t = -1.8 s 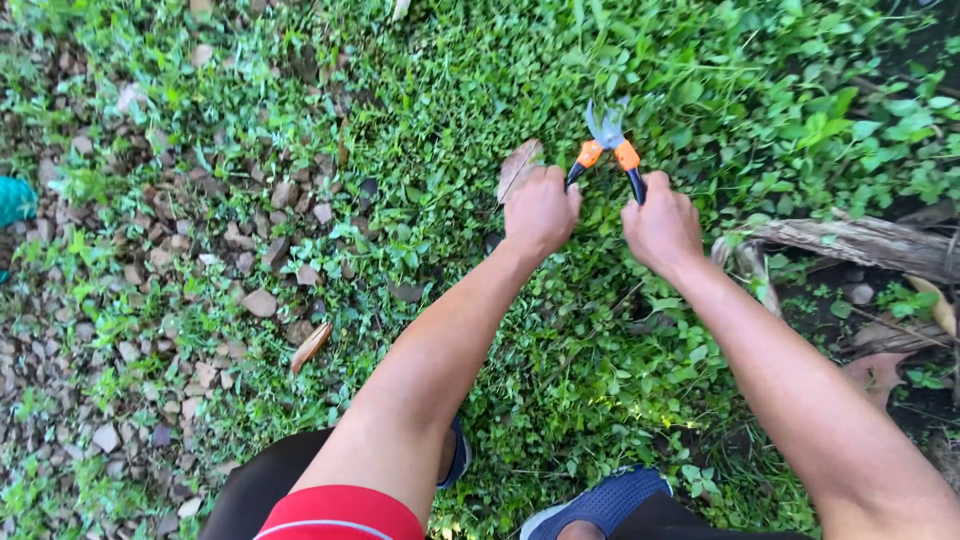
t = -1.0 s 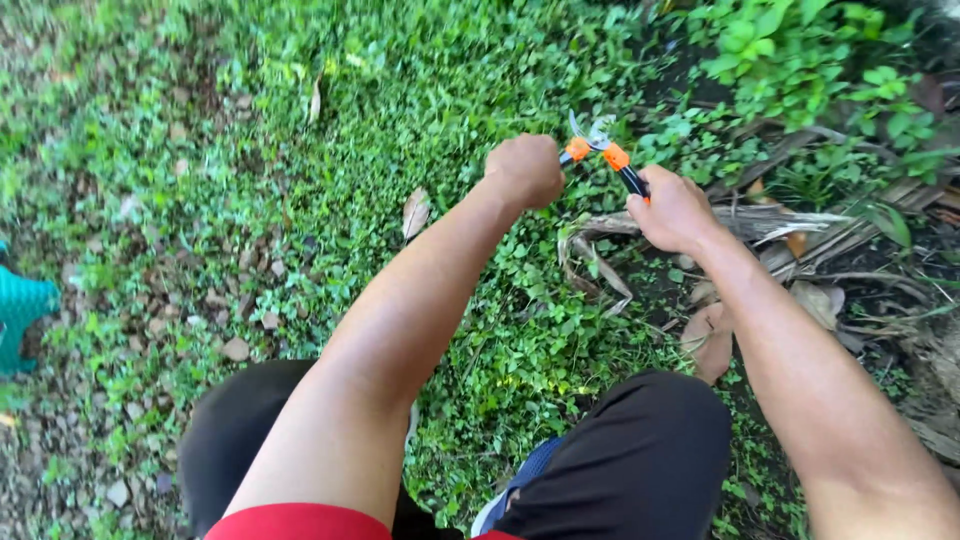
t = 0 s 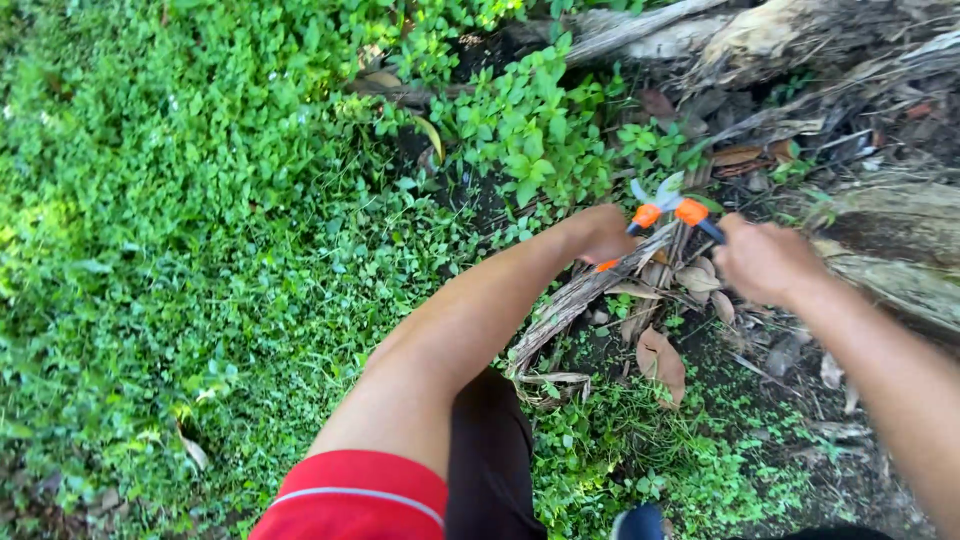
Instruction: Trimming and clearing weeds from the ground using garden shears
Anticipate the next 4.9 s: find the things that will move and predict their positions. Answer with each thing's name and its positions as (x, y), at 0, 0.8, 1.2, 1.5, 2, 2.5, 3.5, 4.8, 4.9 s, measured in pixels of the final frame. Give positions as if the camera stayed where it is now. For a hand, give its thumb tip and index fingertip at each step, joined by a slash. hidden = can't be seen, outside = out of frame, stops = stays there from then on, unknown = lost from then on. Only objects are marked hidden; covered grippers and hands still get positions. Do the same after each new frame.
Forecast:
orange and black garden shears: (667, 207) (660, 175) (654, 169) (671, 174) (653, 195) (620, 190) (629, 181) (577, 203) (581, 199)
left hand: (638, 239)/(616, 255) (641, 213)/(630, 216) (643, 207)/(632, 201) (665, 212)/(653, 205) (649, 246)/(635, 239) (614, 236)/(602, 231) (611, 226)/(602, 218) (577, 247)/(562, 246) (588, 240)/(576, 240)
right hand: (719, 251)/(726, 253) (695, 209)/(686, 195) (679, 202)/(673, 193) (683, 202)/(671, 221) (696, 220)/(686, 208) (662, 214)/(655, 202) (667, 208)/(660, 198) (610, 236)/(611, 220) (590, 238)/(599, 226)

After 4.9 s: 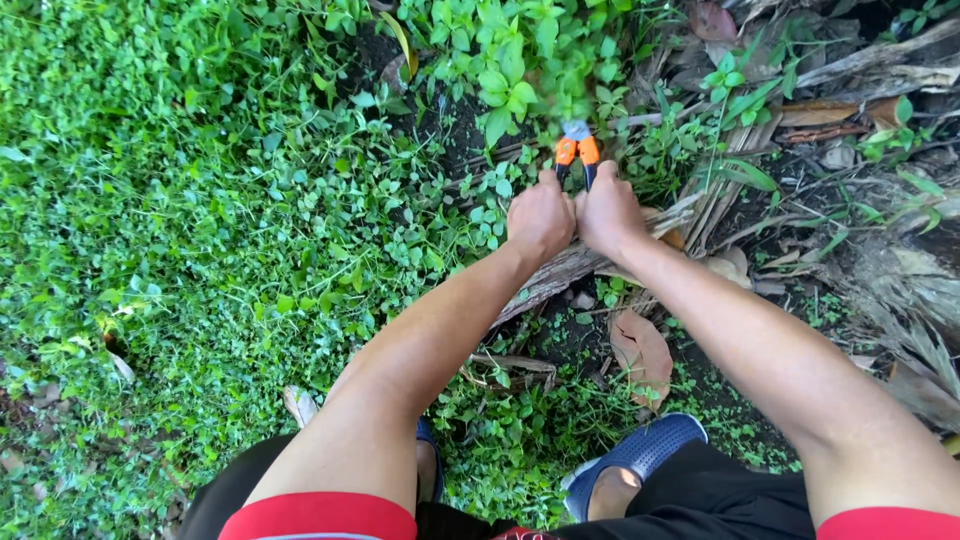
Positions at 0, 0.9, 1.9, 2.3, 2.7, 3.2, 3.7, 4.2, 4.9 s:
orange and black garden shears: (576, 144) (569, 158) (537, 122) (528, 127) (582, 144) (593, 148) (598, 137) (567, 127) (556, 80)
left hand: (572, 199)/(559, 198) (552, 218)/(543, 213) (529, 187)/(525, 181) (537, 178)/(533, 179) (551, 202)/(544, 199) (575, 212)/(562, 204) (575, 201)/(565, 194) (573, 181)/(558, 185) (526, 142)/(532, 136)
right hand: (580, 198)/(597, 184) (612, 190)/(619, 175) (582, 143)/(584, 142) (548, 172)/(551, 176) (622, 190)/(625, 182) (637, 176)/(645, 178) (635, 173)/(645, 174) (580, 177)/(586, 178) (605, 107)/(606, 112)

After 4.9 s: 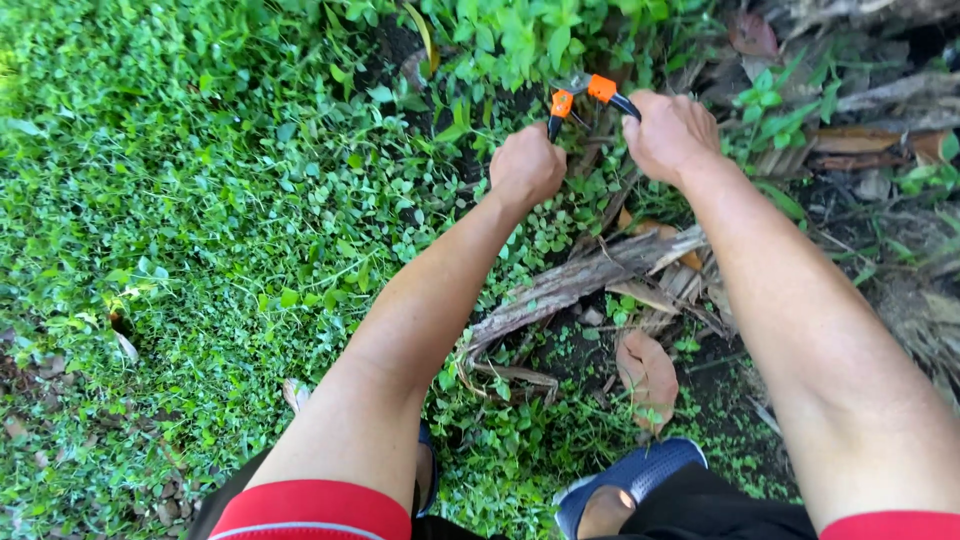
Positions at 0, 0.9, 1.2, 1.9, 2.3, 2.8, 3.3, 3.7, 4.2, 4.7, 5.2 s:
orange and black garden shears: (579, 90) (580, 86) (475, 111) (548, 120) (532, 102) (532, 79) (527, 107) (518, 33) (510, 88) (557, 101) (584, 46)
left hand: (543, 153)/(549, 146) (537, 144)/(536, 139) (466, 173)/(467, 173) (514, 184)/(523, 185) (517, 159)/(511, 164) (535, 139)/(529, 150) (510, 168)/(508, 173) (504, 112)/(512, 117) (512, 161)/(513, 167) (530, 176)/(526, 169) (548, 120)/(542, 127)
right hand: (629, 122)/(629, 126) (614, 137)/(625, 133) (511, 128)/(523, 132) (590, 142)/(617, 149) (576, 115)/(601, 120) (578, 125)/(589, 127) (597, 137)/(604, 135) (580, 43)/(588, 46) (569, 107)/(576, 97) (605, 130)/(618, 118) (637, 87)/(647, 81)

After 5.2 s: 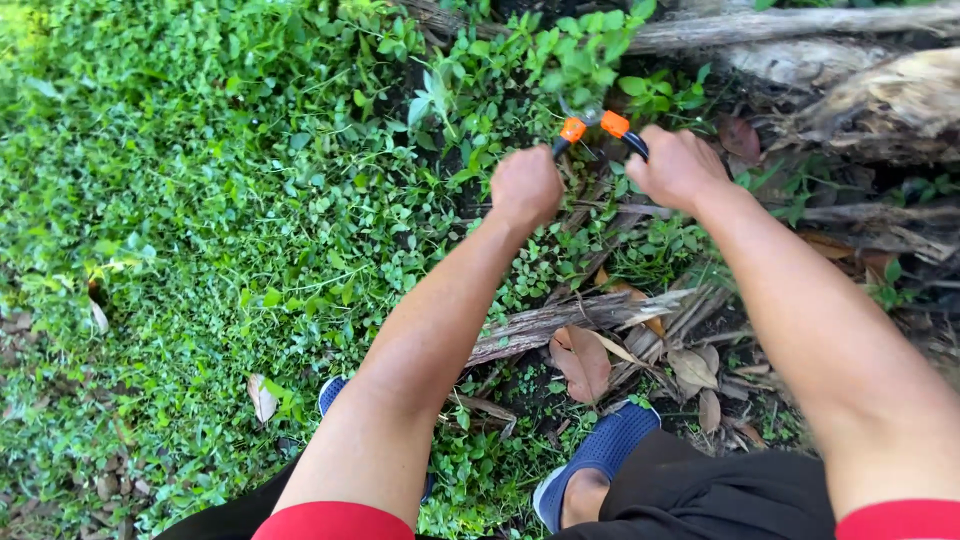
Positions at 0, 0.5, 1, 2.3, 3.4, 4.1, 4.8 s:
orange and black garden shears: (593, 121) (576, 113) (607, 103) (660, 139) (686, 155) (639, 161) (610, 182)
left hand: (550, 179)/(544, 182) (581, 178)/(573, 191) (563, 168)/(568, 178) (611, 184)/(599, 183) (637, 201)/(628, 199) (614, 225)/(611, 213) (586, 245)/(583, 237)
right hand: (634, 168)/(643, 163) (590, 165)/(598, 166) (656, 128)/(663, 135) (696, 178)/(703, 183) (715, 207)/(729, 205) (663, 218)/(673, 216) (659, 207)/(673, 194)

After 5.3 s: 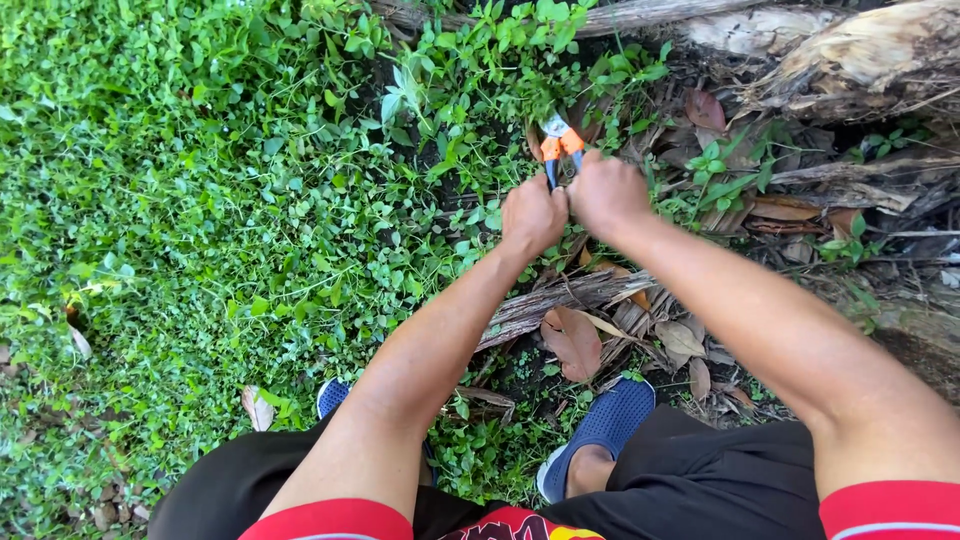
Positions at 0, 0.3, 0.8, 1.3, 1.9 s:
orange and black garden shears: (559, 139) (566, 125) (559, 103) (568, 101) (580, 48)
left hand: (563, 197)/(559, 198) (540, 187)/(536, 173) (532, 159)/(537, 158) (541, 171)/(551, 168) (555, 122)/(563, 125)
right hand: (578, 182)/(588, 179) (600, 171)/(622, 163) (592, 142)/(610, 140) (615, 128)/(628, 130) (629, 65)/(642, 54)

